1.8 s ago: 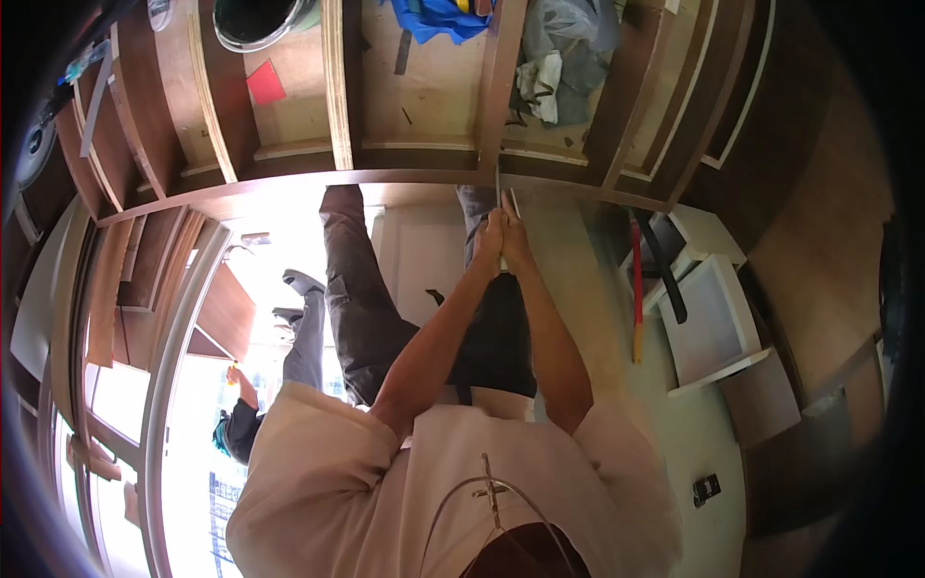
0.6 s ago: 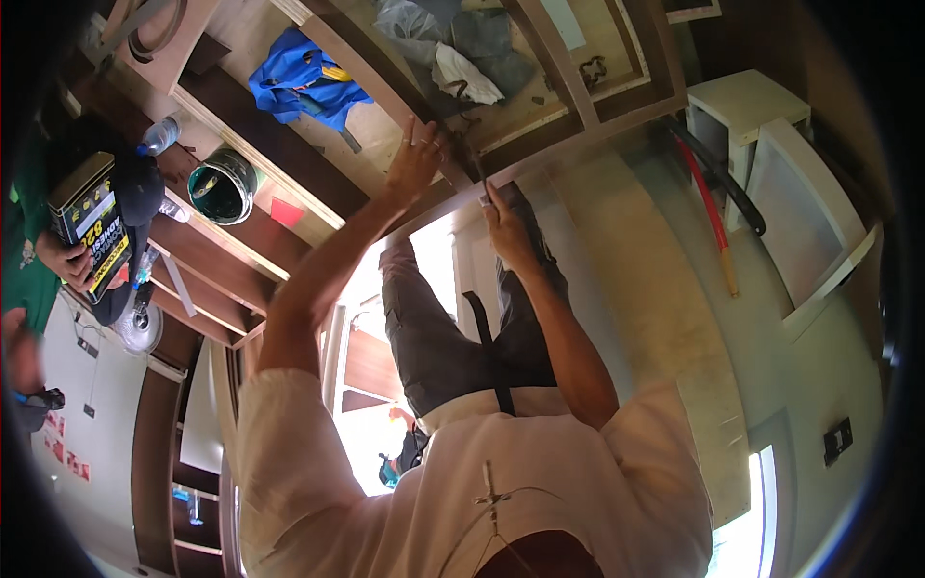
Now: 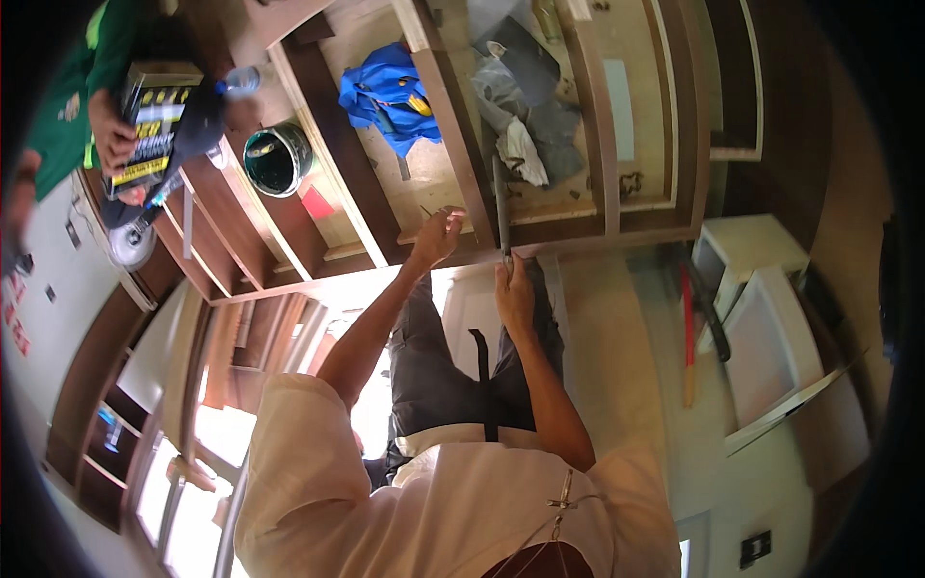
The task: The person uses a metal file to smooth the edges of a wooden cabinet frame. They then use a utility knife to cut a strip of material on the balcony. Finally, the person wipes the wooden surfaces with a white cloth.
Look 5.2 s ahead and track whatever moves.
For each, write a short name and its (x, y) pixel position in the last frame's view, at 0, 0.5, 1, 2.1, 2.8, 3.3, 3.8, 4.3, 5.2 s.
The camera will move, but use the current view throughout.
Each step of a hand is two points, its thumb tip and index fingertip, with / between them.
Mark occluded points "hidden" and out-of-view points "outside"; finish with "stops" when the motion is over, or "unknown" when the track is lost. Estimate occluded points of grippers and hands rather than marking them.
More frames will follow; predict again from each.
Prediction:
metal file with pale handle: (504, 231) (455, 89) (447, 78) (467, 66) (449, 74) (463, 91) (425, 54) (437, 45) (458, 107)
left hand: (460, 218)/(461, 211) (414, 95)/(415, 86) (433, 63)/(435, 28) (440, 54)/(430, 21) (441, 60)/(433, 28) (437, 80)/(431, 50) (458, 89)/(435, 52) (457, 85)/(441, 50) (447, 87)/(442, 52)
right hand: (498, 265)/(514, 249) (458, 109)/(471, 108) (448, 96)/(464, 95) (468, 84)/(482, 85) (444, 89)/(461, 91) (468, 101)/(483, 113) (436, 50)/(426, 39) (447, 39)/(441, 32) (451, 126)/(465, 119)

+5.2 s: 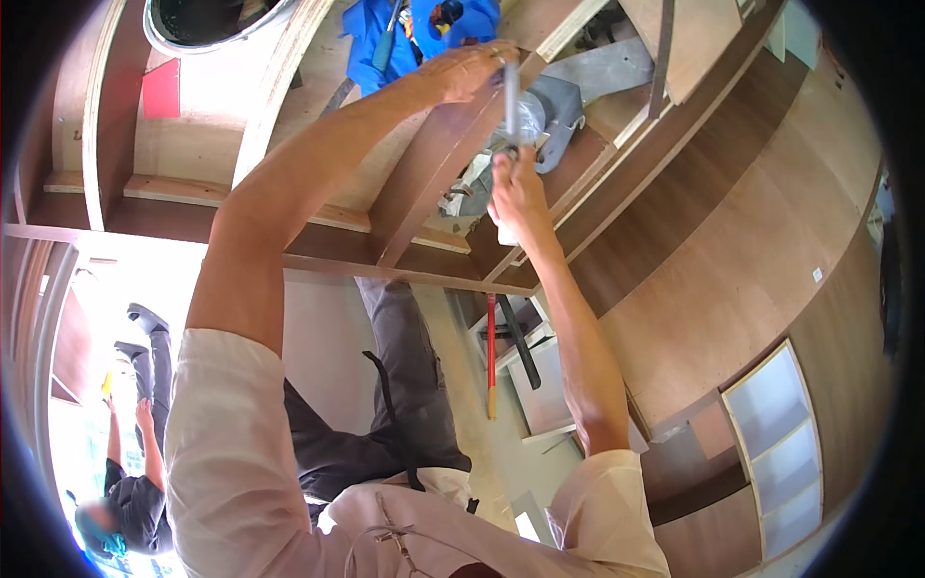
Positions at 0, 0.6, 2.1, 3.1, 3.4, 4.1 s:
metal file with pale handle: (512, 133) (515, 137) (446, 187) (416, 247) (405, 256) (386, 271)
left hand: (471, 77)/(514, 53) (469, 87)/(508, 55) (418, 156)/(451, 122) (392, 198)/(419, 167) (383, 209)/(407, 177) (361, 231)/(384, 203)
right hand: (491, 143)/(498, 143) (497, 152)/(505, 153) (433, 215)/(449, 209) (404, 265)/(417, 260) (392, 272)/(406, 266) (375, 291)/(388, 286)

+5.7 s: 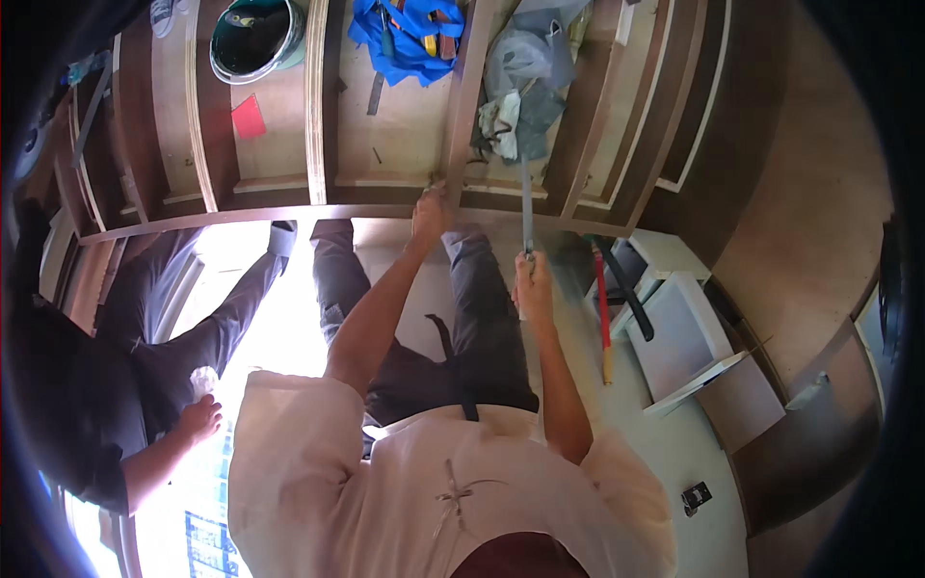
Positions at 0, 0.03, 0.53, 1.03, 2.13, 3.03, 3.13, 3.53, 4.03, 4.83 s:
metal file with pale handle: (528, 238) (527, 239) (475, 224) (457, 211) (465, 199) (461, 153) (485, 134) (499, 126) (455, 135) (508, 192)
left hand: (449, 200)/(444, 182) (447, 198)/(444, 183) (434, 199)/(437, 185) (363, 226)/(360, 204) (345, 243)/(340, 229) (344, 245)/(339, 229) (345, 245)/(340, 230) (347, 245)/(342, 230) (355, 244)/(349, 225) (416, 174)/(407, 154)
right hand: (519, 257)/(519, 259) (519, 257)/(519, 260) (479, 241)/(488, 233) (475, 229)/(482, 202) (487, 222)/(491, 196) (493, 167)/(498, 143) (500, 156)/(506, 134) (508, 143)/(517, 123) (481, 152)/(485, 130) (518, 227)/(524, 196)

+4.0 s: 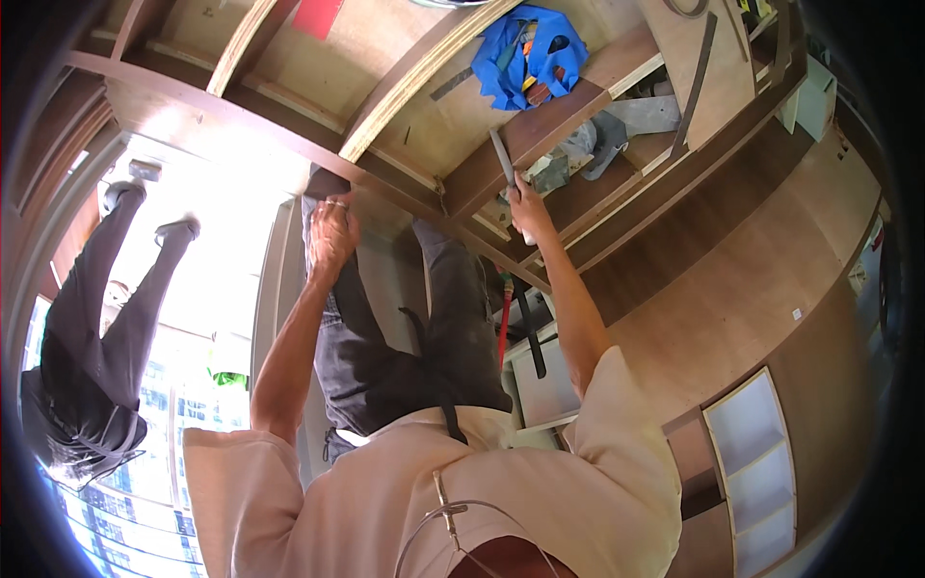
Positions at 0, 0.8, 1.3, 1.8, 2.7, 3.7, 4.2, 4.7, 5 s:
metal file with pale handle: (510, 176) (521, 243) (470, 146) (462, 135) (444, 248) (419, 141) (434, 144) stops
dark sandpaper-faced wooden block: hidden hidden hidden hidden hidden hidden (530, 214) (583, 103) (521, 164)
left hand: (353, 215)/(354, 192) (435, 174)/(436, 152) (418, 233)/(423, 214) (419, 225)/(424, 217) (423, 254)/(423, 237) (430, 153)/(412, 128) (516, 122)/(508, 110) (638, 32)/(617, 30) (637, 33)/outside
right hand: (515, 197)/(521, 178) (515, 271)/(525, 247) (461, 167)/(476, 138) (453, 153)/(461, 134) (442, 266)/(444, 259) (523, 176)/(555, 154) (508, 218)/(547, 205) (551, 109)/(587, 111) (502, 159)/(537, 155)

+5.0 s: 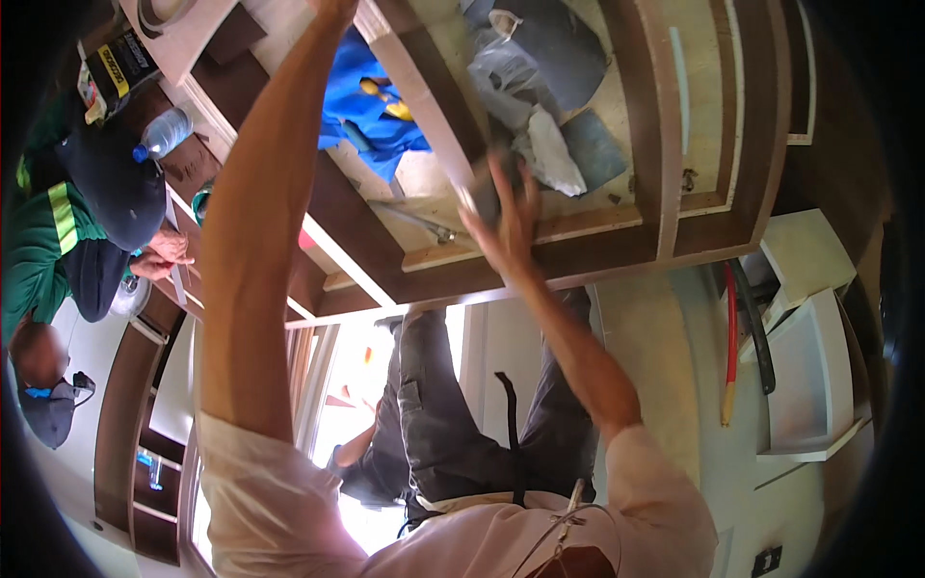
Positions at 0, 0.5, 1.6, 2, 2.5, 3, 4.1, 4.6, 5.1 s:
dark sandpaper-faced wooden block: (487, 188) (414, 47) (403, 38) (423, 81) (509, 245) (502, 235) (464, 136) (421, 76) (428, 77)
right hand: (462, 209)/(489, 157) (404, 120)/(433, 55) (388, 104)/(418, 39) (413, 148)/(435, 86) (469, 252)/(495, 204) (476, 260)/(500, 214) (443, 183)/(460, 132) (408, 142)/(429, 84) (407, 121)/(430, 58)

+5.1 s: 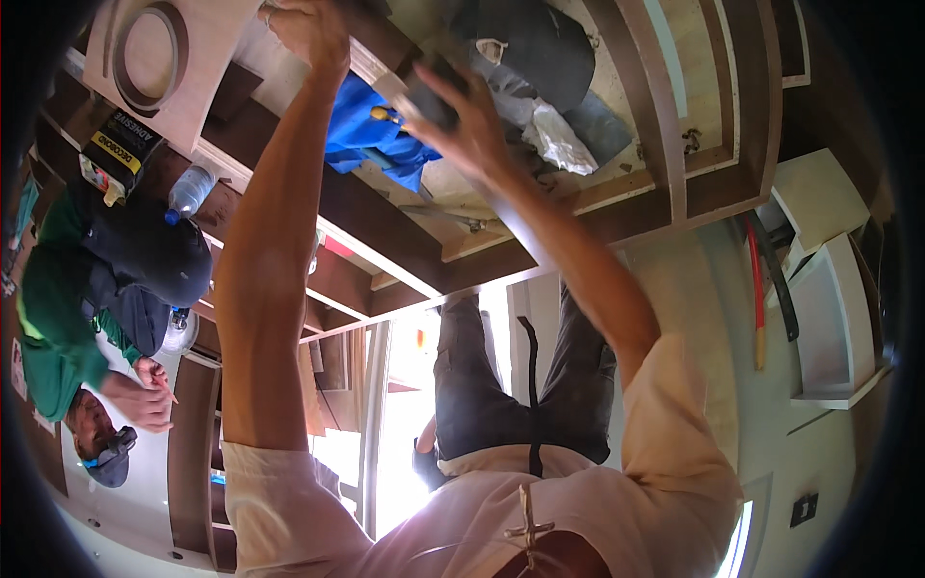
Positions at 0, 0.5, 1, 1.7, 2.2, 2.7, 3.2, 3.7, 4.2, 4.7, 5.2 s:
dark sandpaper-faced wooden block: (432, 95) (461, 129) (488, 160) (419, 103) (485, 176) (532, 230) (521, 215) (537, 236) (538, 238) (545, 245) (539, 281)
left hand: outside/(259, 6) outside/(253, 7) outside/(259, 7) outside outside/(270, 4) outside/(258, 10) outside/(260, 5) outside (250, 13)/(244, 20) (450, 231)/(474, 202) (494, 268)/(533, 230)
right hand: (422, 139)/(429, 78) (441, 166)/(447, 106) (447, 173)/(458, 115) (401, 148)/(408, 93) (457, 195)/(473, 151) (494, 232)/(517, 192) (503, 251)/(521, 211) (509, 259)/(526, 218) (523, 261)/(536, 217) (578, 209)/(529, 202) (519, 249)/(513, 240)

